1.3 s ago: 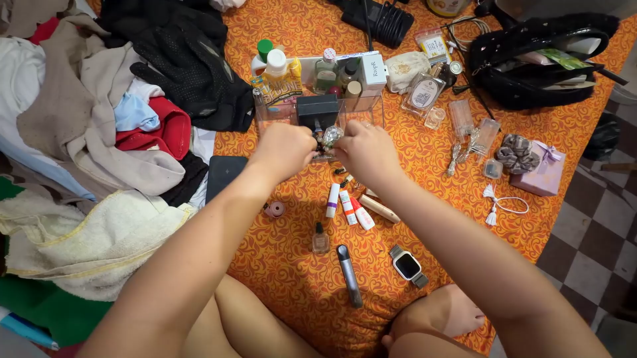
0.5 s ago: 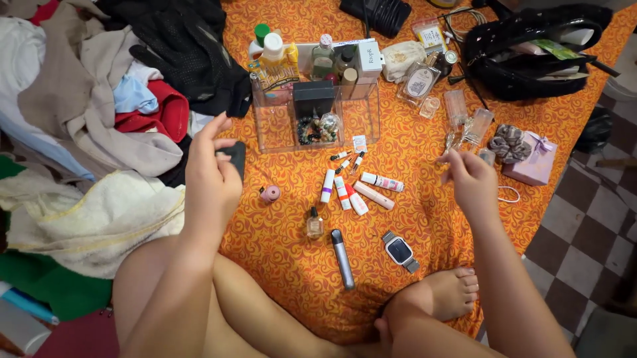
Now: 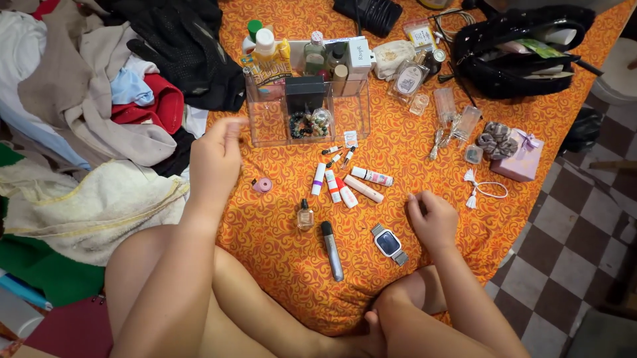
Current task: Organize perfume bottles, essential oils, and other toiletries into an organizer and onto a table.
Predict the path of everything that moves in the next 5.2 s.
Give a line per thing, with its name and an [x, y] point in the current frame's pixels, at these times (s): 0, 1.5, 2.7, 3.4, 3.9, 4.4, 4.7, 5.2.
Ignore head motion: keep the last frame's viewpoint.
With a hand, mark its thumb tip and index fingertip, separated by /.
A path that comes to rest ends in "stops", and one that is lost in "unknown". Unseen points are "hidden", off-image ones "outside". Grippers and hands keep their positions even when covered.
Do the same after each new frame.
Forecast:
smartwatch with grey band: [388, 243] [388, 243] [388, 243] [388, 243] [388, 243] [388, 243] [385, 244] [382, 124]
left hand: [243, 131]/[247, 121] [294, 158]/[304, 148] [337, 189]/[331, 169] [339, 188]/[332, 166] [338, 188]/[332, 165] [336, 179]/[328, 148] [330, 253]/[339, 238] [335, 256]/[335, 251]
right hand: [410, 197]/[418, 203] [390, 193]/[386, 187] [394, 191]/[391, 186] [392, 193]/[390, 185] [390, 193]/[390, 186] [398, 202]/[409, 189] [377, 271]/[387, 240] [373, 137]/[393, 114]

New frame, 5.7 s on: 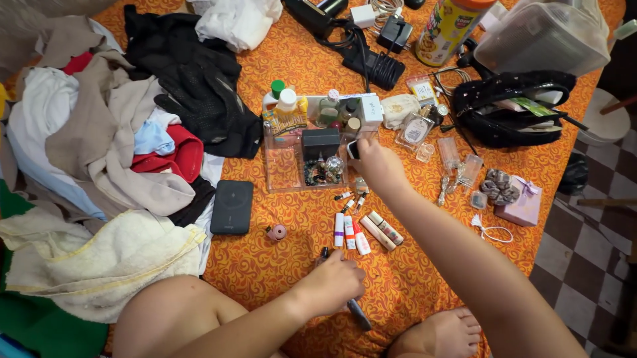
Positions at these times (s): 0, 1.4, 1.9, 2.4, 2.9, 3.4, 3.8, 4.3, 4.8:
smartwatch with grey band: [355, 150] [375, 137] stops
silver pen-shaped device with black tip: [349, 300] [284, 101] [289, 98] [296, 97] [307, 78] hidden hidden hidden hidden
left hand: [344, 303]/[349, 299] [281, 92]/[285, 81] [280, 77]/[285, 71] [291, 84]/[294, 80] [304, 57]/[300, 52] [300, 105]/[308, 100] [290, 108]/[296, 106] [276, 103]/[282, 105] [267, 114]/[274, 114]
right hand: [352, 165]/[363, 148] [433, 199]/[436, 190] [432, 200]/[434, 192] stops

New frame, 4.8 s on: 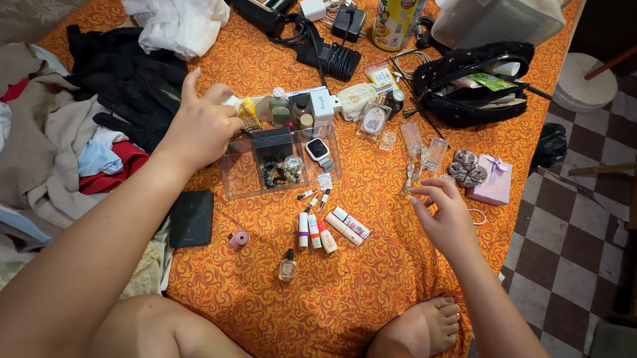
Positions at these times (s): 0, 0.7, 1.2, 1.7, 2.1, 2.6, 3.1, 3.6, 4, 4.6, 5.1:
silver pen-shaped device with black tip: hidden [217, 132] [218, 136] [225, 133] [231, 130] [239, 127] stops
small round pink container: [239, 239] [239, 239] [239, 239] [239, 239] [239, 239] [239, 239] [239, 239] [239, 239] [252, 226] [262, 216] [273, 213]
left hand: [228, 128]/[236, 127] [204, 117]/[211, 117] [206, 124]/[217, 123] [224, 128]/[226, 130] [219, 133]/[228, 132] [206, 153]/[206, 148] [242, 181]/[232, 149] [243, 198]/[244, 177] [280, 231]/[254, 210] [276, 223]/[272, 214] [290, 218]/[286, 208]
right hand: [412, 200]/[412, 192] [408, 200]/[407, 191] [407, 200]/[406, 191] [406, 201]/[405, 191] [406, 201]/[404, 192] [406, 207]/[413, 210] [401, 217]/[394, 207] [398, 227]/[404, 230] [398, 229]/[404, 233] [391, 229]/[400, 235] [395, 233]/[402, 238]

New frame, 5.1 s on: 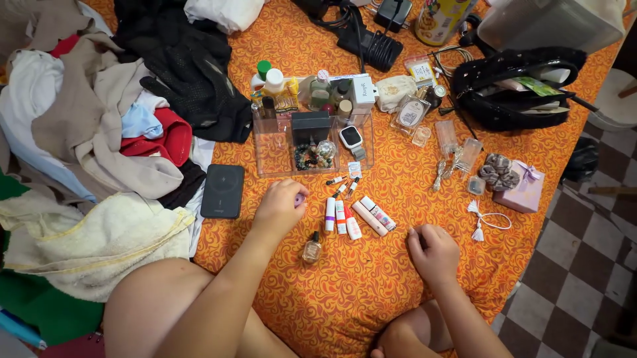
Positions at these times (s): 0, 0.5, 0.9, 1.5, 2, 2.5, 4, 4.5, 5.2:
pale pink lip balm tube: [369, 218] [369, 218] [369, 218] [369, 218] [371, 206] [322, 204] [256, 142] [259, 140] [259, 129]
patterned lip balm tube with white cap: [378, 213] [378, 213] [378, 213] [378, 213] [379, 200] [332, 198] [264, 130] [266, 128] [275, 123]
small white bottle with red cap: [352, 225] [352, 225] [352, 225] [352, 225] [352, 225] hidden [341, 217] hidden hidden
left hand: [307, 206]/[304, 194] [306, 208]/[301, 196] [314, 193]/[307, 185] [313, 209]/[307, 195] [319, 204]/[309, 177] [334, 197]/[328, 178] [257, 127]/[262, 117] [255, 135]/[259, 119] [268, 138]/[265, 111]
right hand: [411, 230]/[418, 236] [411, 229]/[418, 235] [411, 228]/[419, 235] [410, 227]/[418, 233] [369, 218]/[378, 193] [322, 218]/[327, 182] [326, 226]/[340, 213] [326, 226]/[341, 214] [328, 218]/[342, 213]

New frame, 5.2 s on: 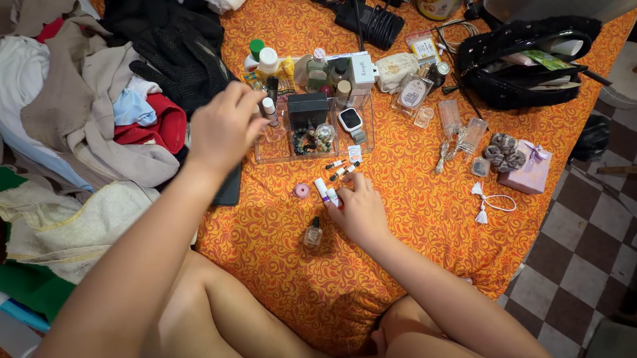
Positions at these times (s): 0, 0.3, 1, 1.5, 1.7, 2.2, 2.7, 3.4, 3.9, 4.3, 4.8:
white inhaler with purple band: [323, 193] [324, 190] [328, 204] [328, 201] [323, 197] [324, 184] hidden hidden [280, 144] stops
white inhaler with orange band: [333, 197] [336, 193] [337, 210] [344, 194] [340, 196] [326, 176] [290, 124] [295, 119] [271, 95] [276, 115] [283, 112]
left hand: [266, 124]/[263, 97] [318, 192]/[326, 175] [322, 203]/[327, 199] [324, 206]/[332, 191] [326, 205]/[330, 190] [318, 187]/[312, 176] [275, 125]/[272, 113] [275, 116]/[272, 108] [260, 112]/[250, 99] [260, 122]/[265, 100] [267, 111]/[282, 88]
right hand: [328, 206]/[342, 201] [328, 208]/[341, 194] [344, 206]/[348, 183] [339, 206]/[345, 197] [342, 202]/[341, 189] [343, 201]/[344, 192] [342, 205]/[343, 198] stops

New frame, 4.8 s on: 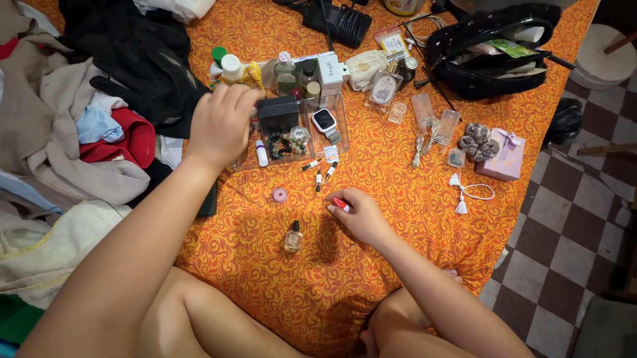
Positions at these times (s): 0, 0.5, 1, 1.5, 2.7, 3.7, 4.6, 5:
white inhaler with purple band: [261, 152] [258, 148] [258, 138] [254, 124] [264, 132] stops
small white bottle with red cap: [341, 205] [342, 205] [343, 206] [341, 208] [249, 145] [257, 138] [248, 140] [249, 139]
small clear square case with dark contents: [456, 158] [456, 158] [456, 158] [456, 158] [456, 158] hidden [330, 146] [325, 150]
left hand: [247, 118]/[259, 93] [269, 154]/[260, 140] [267, 147]/[251, 137] [255, 131]/[253, 120] [258, 149]/[249, 141] [248, 139]/[241, 127] [248, 144]/[247, 133] [249, 142]/[250, 133]
right hand: [329, 209]/[330, 201] [331, 208]/[331, 203] [337, 202]/[334, 192] [337, 204]/[334, 192] [450, 171]/[463, 159] [444, 173]/[458, 158] [325, 158]/[344, 143] [322, 167]/[336, 141]

